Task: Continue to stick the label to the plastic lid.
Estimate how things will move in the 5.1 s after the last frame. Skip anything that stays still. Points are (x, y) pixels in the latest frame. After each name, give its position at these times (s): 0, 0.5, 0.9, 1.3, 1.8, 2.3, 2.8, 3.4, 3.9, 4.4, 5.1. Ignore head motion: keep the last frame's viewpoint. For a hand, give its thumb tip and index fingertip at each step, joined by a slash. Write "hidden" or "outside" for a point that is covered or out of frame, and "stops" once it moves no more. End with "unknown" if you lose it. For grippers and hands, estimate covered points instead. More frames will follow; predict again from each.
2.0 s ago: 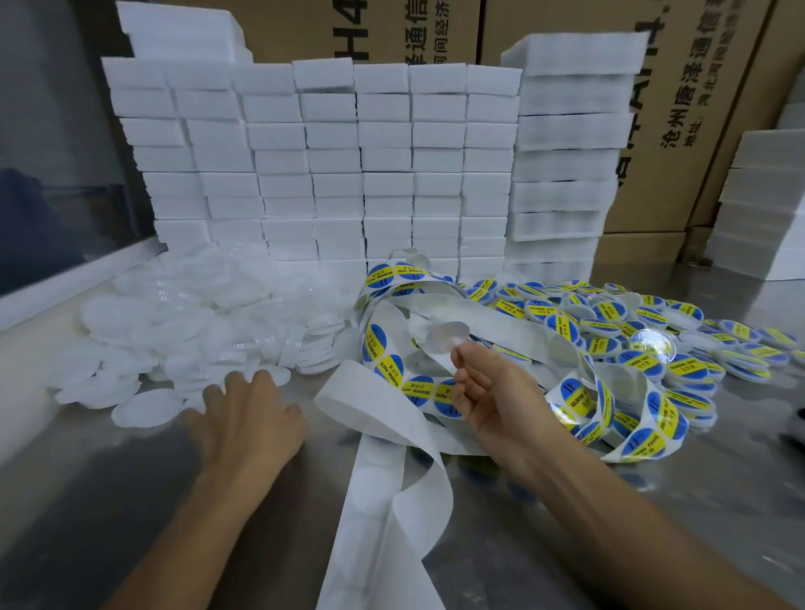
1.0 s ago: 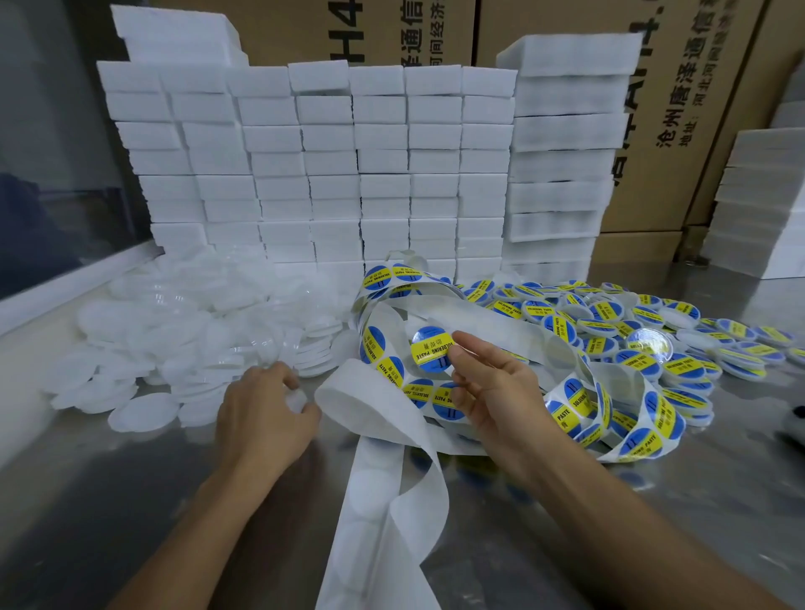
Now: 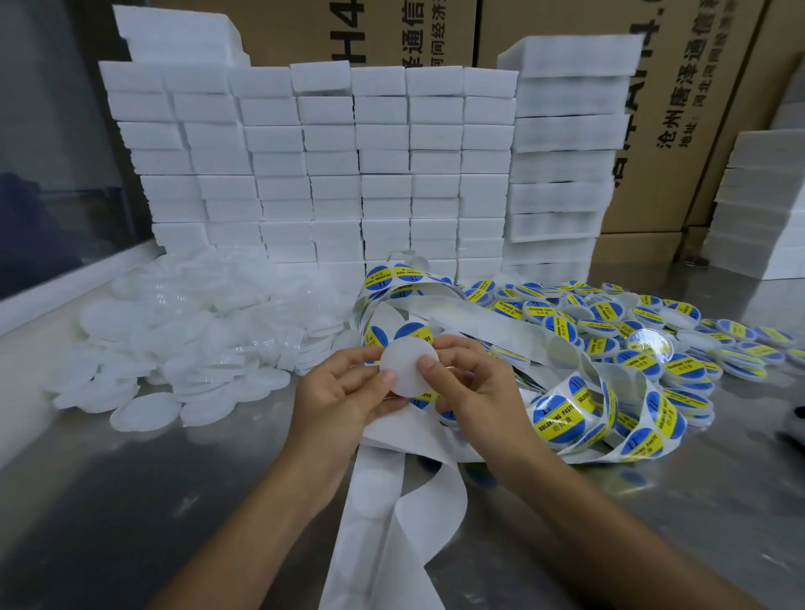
translucent white plastic lid: (407, 366) (389, 366) (390, 363) (397, 365) (400, 367) (404, 360) (423, 374) (401, 372) (405, 374) (406, 382) (505, 284)
round blue and yellow label: (414, 335) (439, 345) (423, 343) (400, 365) (400, 367) (406, 360) (424, 374) (401, 372) (405, 374) (406, 382) (505, 284)
left hand: (391, 373)/(386, 353) (373, 375)/(366, 363) (380, 378)/(369, 367) (384, 376)/(375, 364) (389, 378)/(376, 365) (396, 377)/(386, 365) (420, 393)/(406, 387) (382, 366)/(386, 360) (392, 380)/(393, 354) (390, 366)/(392, 365) (360, 391)/(378, 360)
right hand: (422, 360)/(413, 367) (458, 337)/(458, 330) (443, 342)/(438, 337) (423, 362)/(419, 354) (424, 363)/(417, 355) (424, 361)/(425, 335) (433, 349)/(430, 370) (404, 384)/(409, 348) (415, 375)/(414, 345) (384, 412)/(395, 344) (521, 285)/(520, 261)

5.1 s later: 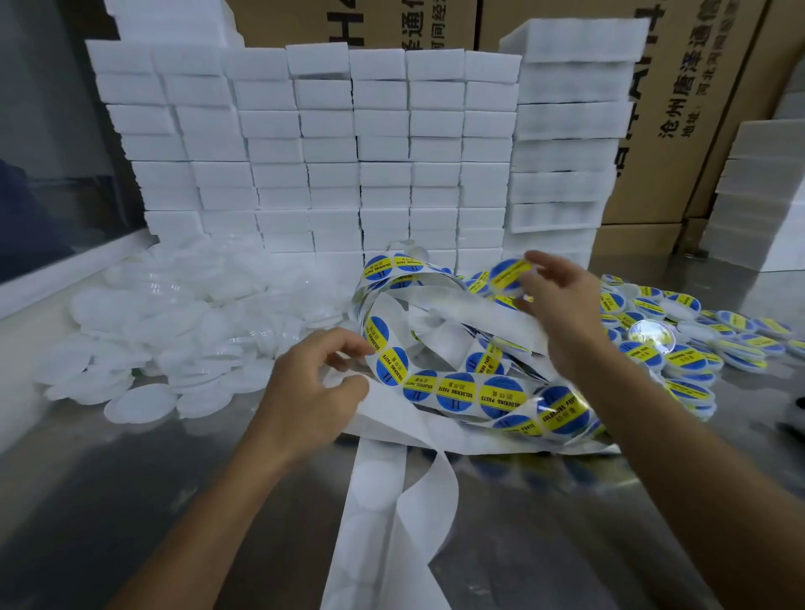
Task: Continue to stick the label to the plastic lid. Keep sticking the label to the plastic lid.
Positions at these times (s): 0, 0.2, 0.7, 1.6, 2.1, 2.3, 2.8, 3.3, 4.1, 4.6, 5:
long label tape: (421, 387) (422, 383) (426, 383) (437, 405) (425, 384) (396, 352) (396, 363) (396, 370) (407, 372) (396, 382) (407, 391)
round blue and yellow label: hidden hidden hidden (453, 425) (412, 381) (347, 339) (387, 355) (390, 358) (416, 352) (383, 356) (398, 352)
left hand: (362, 382)/(380, 350) (359, 425)/(375, 373) (347, 349)/(349, 365) (285, 344)/(302, 318) (411, 401)/(415, 392) (360, 358)/(369, 346) (392, 370)/(394, 377) (390, 394)/(406, 377) (385, 399)/(406, 378) (367, 363)/(360, 385) (285, 389)/(271, 376)
right hand: (525, 275)/(524, 250) (539, 264)/(541, 265) (485, 285)/(474, 275) (470, 367)/(453, 384) (465, 333)/(446, 330) (423, 372)/(410, 366) (399, 384)/(401, 349) (409, 374)/(404, 368) (437, 347)/(432, 357) (405, 362)/(401, 351) (414, 357)/(415, 332)

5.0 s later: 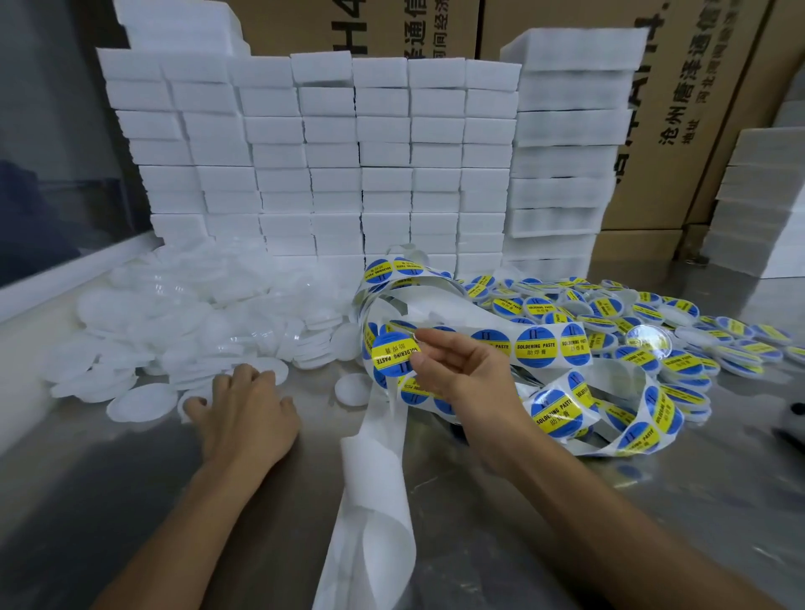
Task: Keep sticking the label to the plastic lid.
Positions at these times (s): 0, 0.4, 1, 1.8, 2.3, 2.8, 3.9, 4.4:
translucent white plastic lid: (268, 371) (269, 375) (330, 358) (392, 354) (386, 353) (389, 355) (400, 355) (417, 373)
round blue and yellow label: (395, 353) (412, 331) (415, 330) (409, 313) (398, 349) (392, 355) (401, 356) (417, 373)
left hand: (284, 389)/(271, 377) (281, 388)/(269, 375) (348, 372)/(317, 350) (372, 362)/(366, 350) (367, 364)/(357, 353) (374, 367)/(365, 355) (388, 372)/(390, 335) (402, 383)/(408, 349)
right hand: (410, 359)/(411, 334) (425, 341)/(426, 338) (425, 340)/(429, 337) (402, 356)/(421, 326) (414, 345)/(414, 343) (411, 351)/(411, 348) (404, 348)/(405, 333) (420, 335)/(431, 358)

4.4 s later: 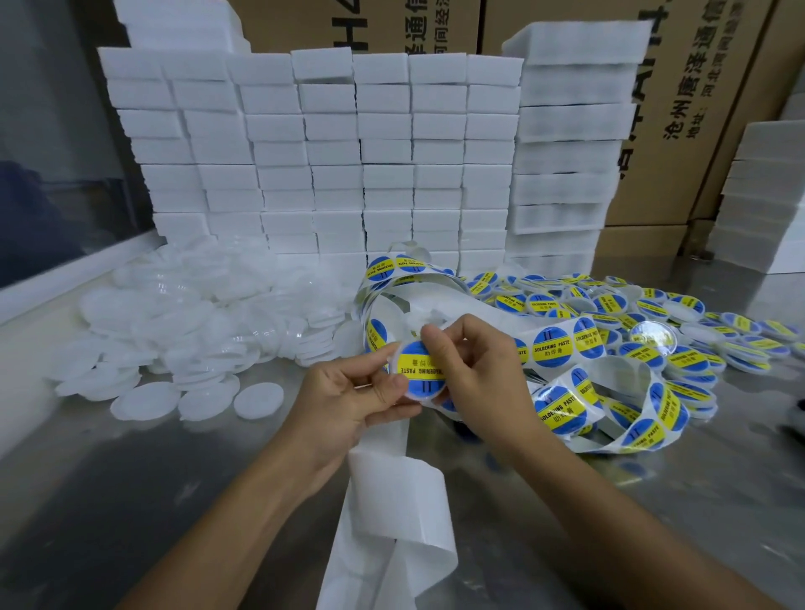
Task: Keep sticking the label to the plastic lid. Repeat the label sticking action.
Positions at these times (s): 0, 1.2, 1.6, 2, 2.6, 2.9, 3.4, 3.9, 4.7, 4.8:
long label tape: (396, 421) (396, 421) (396, 421) (399, 393) (399, 391) (390, 383) (386, 375) (403, 368) stops
translucent white plastic lid: (419, 370) (413, 379) (397, 369) (516, 273) hidden hidden hidden hidden hidden hidden
round blue and yellow label: (419, 370) (413, 379) (397, 369) (516, 273) hidden hidden hidden hidden hidden hidden
round blue and yellow label: hidden hidden hidden (391, 402) (388, 407) (379, 411) (384, 392) (401, 354) stops
left hand: (404, 381)/(410, 346) (394, 370)/(397, 356) (377, 354)/(384, 355) (393, 407)/(385, 367) (377, 384)/(382, 389) (370, 374)/(371, 377) (367, 354)/(371, 356) (386, 374)/(392, 367) (391, 380)/(401, 378) (390, 380)/(400, 378)
right hand: (423, 332)/(433, 356) (420, 346)/(401, 353) (380, 396)/(386, 345) (500, 275)/(512, 272) (539, 270)/(540, 297) (518, 258)/(511, 276) (378, 393)/(382, 360) (390, 391)/(395, 338) (401, 375)/(403, 371) (401, 377)/(403, 371)

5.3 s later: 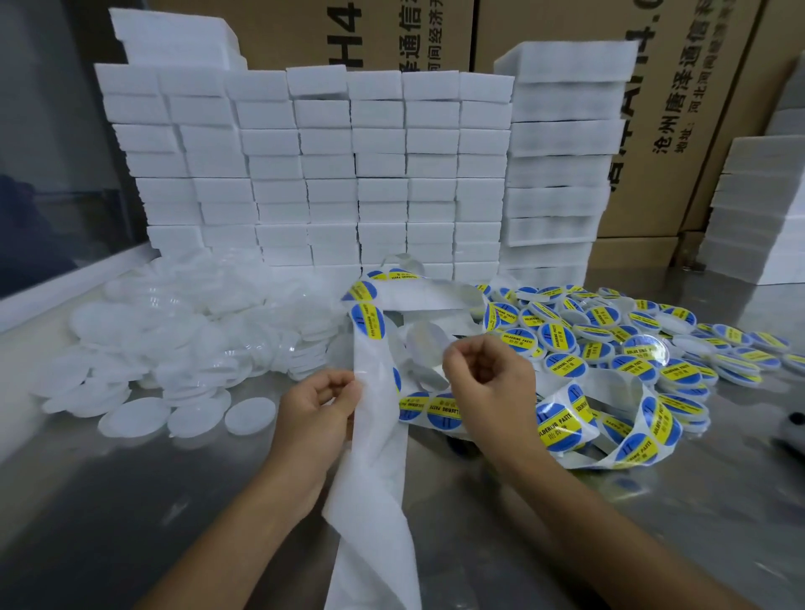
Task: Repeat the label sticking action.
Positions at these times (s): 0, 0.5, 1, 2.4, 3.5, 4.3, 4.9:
long label tape: (377, 377) (397, 410) stops
translucent white plastic lid: (250, 416) (250, 416) (250, 416) (386, 375) (386, 374) (391, 369) (397, 381)
round blue and yellow label: (429, 345) (372, 370) (382, 371) (404, 340) (388, 373) (393, 369) (398, 380)
left hand: (354, 385)/(364, 382) (355, 388)/(372, 382) (360, 373)/(363, 363) (374, 387)/(357, 361) (368, 385)/(358, 371) (378, 385)/(364, 366) (393, 395)/(399, 364)
right hand: (446, 354)/(442, 358) (393, 392)/(387, 384) (398, 381)/(398, 377) (400, 379)/(412, 354) (405, 379)/(401, 386) (403, 370)/(431, 351) (393, 367)/(408, 378)

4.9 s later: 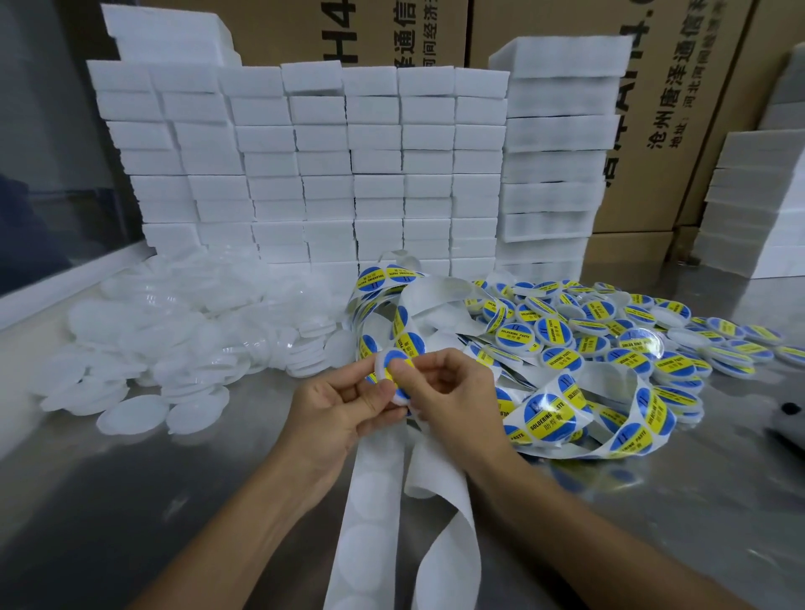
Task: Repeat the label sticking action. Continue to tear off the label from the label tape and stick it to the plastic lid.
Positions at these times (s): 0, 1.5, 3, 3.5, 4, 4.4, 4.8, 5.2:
long label tape: (405, 409) (405, 409) (405, 409) (422, 392) (391, 384) (388, 382) (388, 383) (381, 381)
translucent white plastic lid: (395, 375) (412, 382) hidden hidden hidden hidden hidden hidden
round blue and yellow label: (396, 375) (411, 382) hidden hidden hidden hidden hidden hidden
round blue and yellow label: hidden hidden (423, 390) (427, 389) (390, 375) (393, 365) (390, 363) (410, 343)
left hand: (391, 389)/(397, 359) (387, 401)/(400, 359) (383, 393)/(389, 399) (416, 421)/(402, 399) (409, 410)/(386, 378) (388, 389)/(374, 372) (386, 384)/(377, 370) (367, 394)/(358, 390)
right hand: (390, 362)/(406, 372) (382, 386)/(407, 359) (531, 293)/(553, 299) (472, 328)/(469, 331) (414, 386)/(398, 379) (393, 391)/(394, 375) (400, 380)/(398, 377) (431, 345)/(427, 346)

